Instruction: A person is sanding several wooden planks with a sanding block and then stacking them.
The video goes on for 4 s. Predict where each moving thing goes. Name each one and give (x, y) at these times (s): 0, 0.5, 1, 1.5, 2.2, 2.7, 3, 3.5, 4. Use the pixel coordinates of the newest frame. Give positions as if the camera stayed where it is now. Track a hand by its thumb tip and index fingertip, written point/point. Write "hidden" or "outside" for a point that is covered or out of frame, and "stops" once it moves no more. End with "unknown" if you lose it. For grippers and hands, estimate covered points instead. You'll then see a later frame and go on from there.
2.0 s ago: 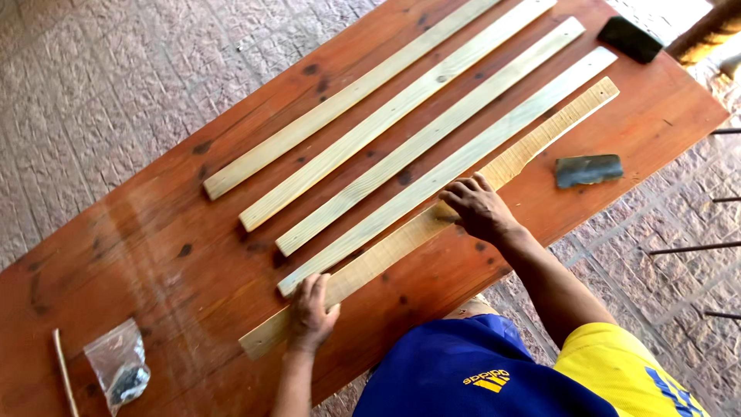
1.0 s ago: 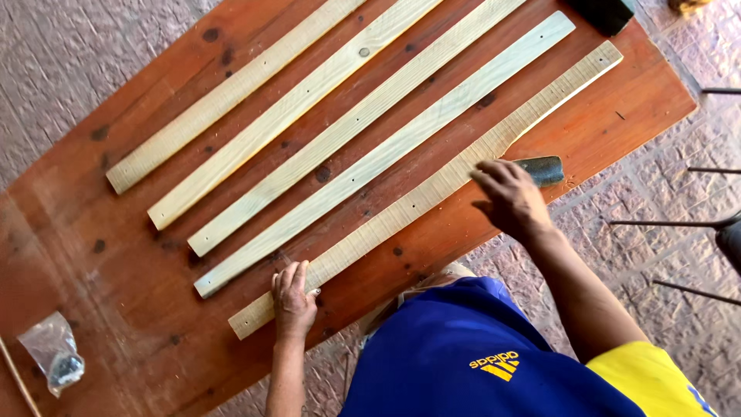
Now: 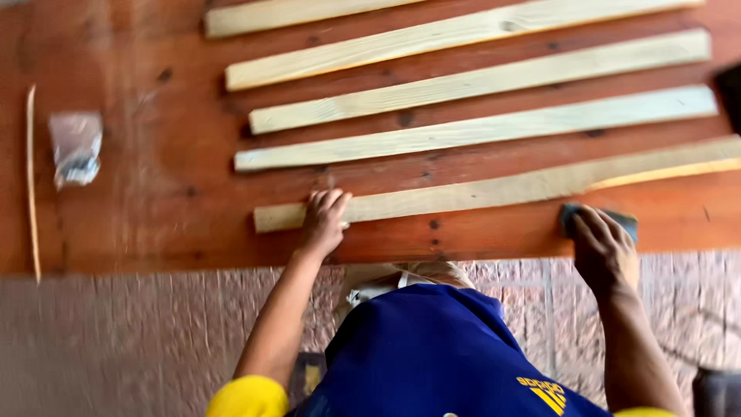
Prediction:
dark sanding block: (599, 224) (541, 200) (299, 217) (265, 218) (299, 217) (426, 211) (373, 204) (269, 218) (401, 211)
left hand: (342, 220)/(349, 196) (346, 222)/(345, 192) (284, 232)/(276, 208) (279, 228)/(276, 203) (278, 235)/(274, 206) (280, 233)/(275, 207) (280, 233)/(273, 205) (267, 228)/(269, 206) (272, 232)/(267, 205)
right hand: (588, 233)/(573, 219) (546, 204)/(542, 187) (297, 226)/(289, 226) (256, 224)/(247, 221) (287, 229)/(277, 224) (419, 214)/(399, 207) (368, 208)/(350, 203) (257, 231)/(249, 226) (393, 218)/(378, 205)

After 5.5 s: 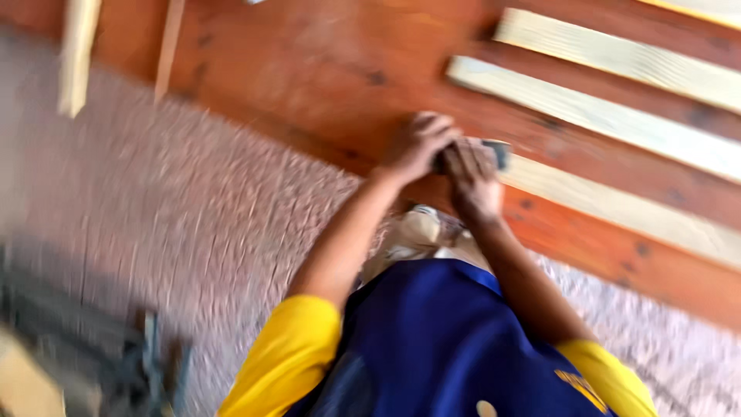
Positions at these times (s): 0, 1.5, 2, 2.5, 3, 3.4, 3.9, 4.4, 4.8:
dark sanding block: (472, 156) (601, 193) (469, 149) (534, 176) outside outside (487, 161) (574, 194) outside
left hand: (436, 151)/(455, 138) (439, 166)/(461, 128) (428, 150)/(453, 126) (446, 163)/(472, 138) (442, 163)/(466, 137) (450, 159)/(471, 133) (441, 164)/(467, 132) (443, 164)/(464, 135) (438, 161)/(461, 133)
right hand: (456, 163)/(445, 148) (593, 200)/(577, 176) (450, 161)/(442, 141) (512, 186)/(507, 169) (725, 256)/(731, 237) outside (463, 170)/(453, 152) (558, 201)/(548, 185) outside

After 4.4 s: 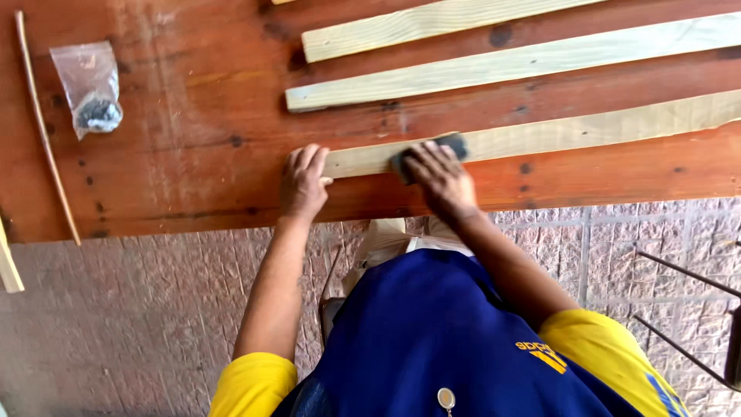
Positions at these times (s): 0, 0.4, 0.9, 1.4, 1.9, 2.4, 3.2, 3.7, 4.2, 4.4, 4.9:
dark sanding block: (430, 155) (613, 131) (572, 66) (319, 91) (329, 90) (475, 69) (350, 77) (330, 87) (517, 68) (598, 58) (505, 40)
left hand: (329, 180)/(326, 151) (322, 180)/(322, 150) (329, 167)/(321, 139) (299, 108)/(299, 81) (300, 116)/(302, 87) (304, 121)/(301, 91) (311, 120)/(298, 77) (303, 114)/(300, 85) (304, 122)/(299, 91) (302, 124)/(297, 95) (309, 125)/(303, 88)
right hand: (421, 168)/(406, 158) (599, 138)/(585, 127) (577, 69)/(550, 68) (310, 110)/(293, 95) (321, 106)/(306, 93) (465, 79)/(451, 72) (342, 84)/(326, 80) (323, 105)/(308, 95) (509, 80)/(490, 68) (592, 66)/(571, 56) (505, 55)/(484, 29)

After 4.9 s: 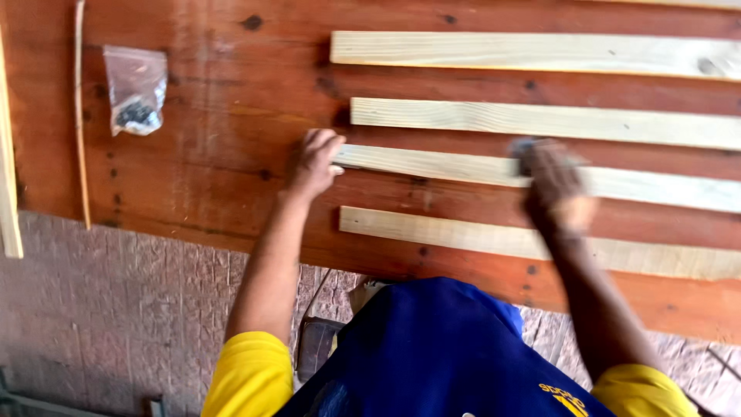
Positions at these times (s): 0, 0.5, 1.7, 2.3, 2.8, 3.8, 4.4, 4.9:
dark sanding block: (544, 160) (344, 156) (569, 148) (385, 116) (447, 118) (509, 115) (390, 115) (563, 131)
left hand: (341, 173)/(343, 141) (323, 154)/(331, 140) (358, 145)/(361, 106) (351, 118)/(370, 94) (363, 129)/(371, 96) (361, 130)/(367, 93) (350, 124)/(360, 99) (353, 129)/(356, 101)
right hand: (540, 171)/(528, 145) (324, 161)/(315, 150) (560, 149)/(529, 143) (364, 125)/(355, 115) (427, 127)/(421, 113) (506, 124)/(484, 103) (376, 126)/(366, 116) (547, 131)/(533, 124)

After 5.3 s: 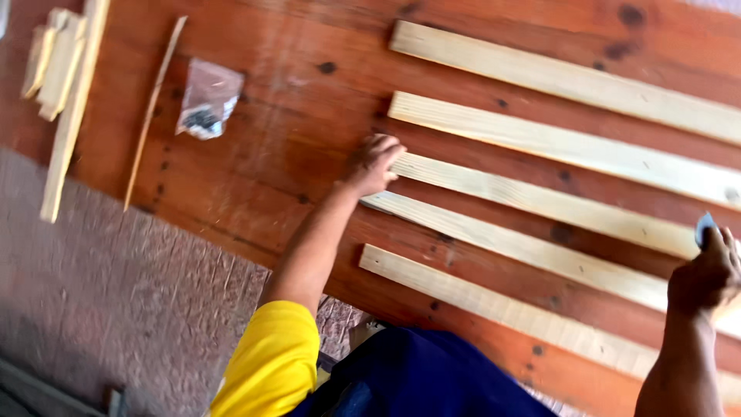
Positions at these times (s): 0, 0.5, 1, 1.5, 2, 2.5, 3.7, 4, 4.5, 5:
dark sanding block: (711, 235) (455, 121) (425, 110) (487, 126) (688, 179) (486, 116) (702, 193) (693, 139) (449, 46) (497, 59)
left hand: (396, 177)/(402, 151) (402, 133)/(407, 91) (405, 114)/(415, 98) (392, 126)/(413, 98) (393, 123)/(411, 95) (401, 125)/(414, 91) (389, 119)/(401, 95) (399, 121)/(405, 79) (404, 54)/(420, 17) (405, 60)/(419, 32)
right hand: (711, 256)/(704, 228) (448, 124)/(434, 114) (416, 116)/(403, 100) (469, 133)/(462, 121) (672, 187)/(662, 166) (485, 130)/(461, 109) (685, 200)/(679, 177) (690, 139)/(670, 141) (443, 58)/(428, 40) (489, 68)/(475, 54)

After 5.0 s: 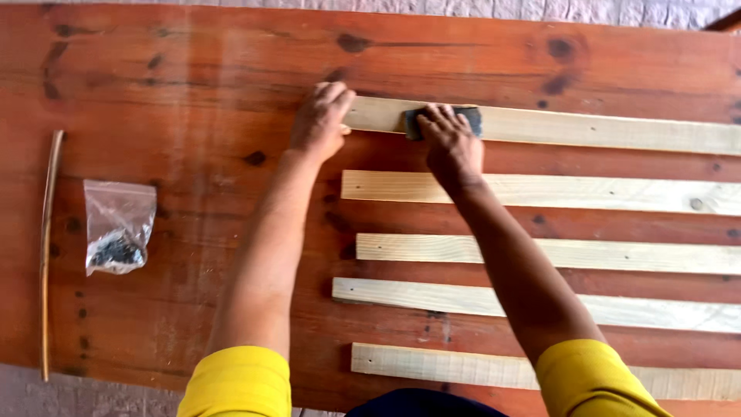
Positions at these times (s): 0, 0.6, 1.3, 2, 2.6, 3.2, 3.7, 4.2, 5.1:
dark sanding block: (442, 123) (703, 131) (382, 126) (616, 134) (697, 243) outside outside stops
left hand: (342, 130)/(350, 102) (339, 129)/(351, 99) (335, 125)/(346, 96) (336, 132)/(347, 98) (345, 131)/(351, 90) (437, 337)/(442, 315) (448, 383)/(467, 348) (446, 383)/(460, 346) (468, 392)/(480, 354)
right hand: (435, 130)/(417, 118) (702, 153)/(691, 122) (370, 137)/(356, 121) (604, 142)/(592, 127) (706, 243)/(684, 231) outside outside (670, 390)/(677, 351) (624, 402)/(645, 368)

